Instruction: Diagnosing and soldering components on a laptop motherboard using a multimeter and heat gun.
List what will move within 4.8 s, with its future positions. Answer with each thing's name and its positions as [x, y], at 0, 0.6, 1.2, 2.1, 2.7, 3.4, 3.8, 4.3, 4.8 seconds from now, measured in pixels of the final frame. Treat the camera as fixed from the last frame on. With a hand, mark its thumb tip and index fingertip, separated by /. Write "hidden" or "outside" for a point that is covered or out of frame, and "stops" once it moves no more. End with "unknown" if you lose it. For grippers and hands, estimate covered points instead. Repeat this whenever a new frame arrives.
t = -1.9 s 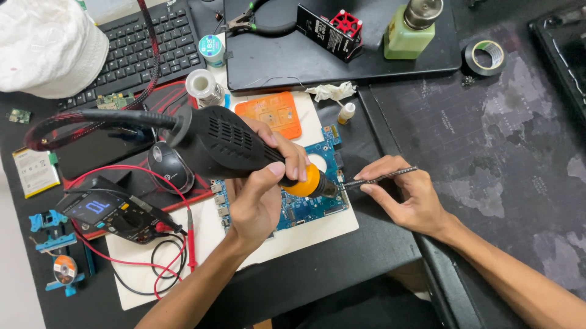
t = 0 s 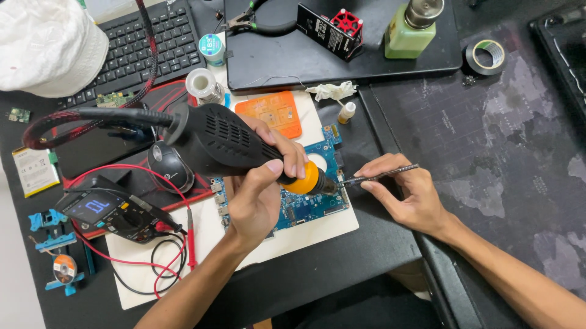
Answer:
black and orange heat gun: [236, 147] [234, 147] [143, 126] [130, 109] [123, 108] [157, 136] [214, 136] [231, 141] [245, 145]
metal tweezers: [378, 175] [378, 175] [361, 144] [288, 93] [288, 92] [375, 160] [377, 171] [390, 165] [386, 174]
left hand: [275, 165]/[267, 137] [273, 167]/[264, 138] [189, 137]/[182, 115] [170, 104]/[151, 89] [165, 107]/[148, 90] [211, 148]/[200, 125] [256, 155]/[246, 133] [270, 158]/[261, 131] [282, 165]/[273, 137]
right hand: [367, 187]/[367, 175] [367, 188]/[368, 176] [349, 155]/[351, 139] [281, 104]/[283, 93] [282, 103]/[284, 95] [382, 160]/[377, 154] [388, 167]/[376, 167] [383, 174]/[385, 162] [375, 183]/[378, 169]

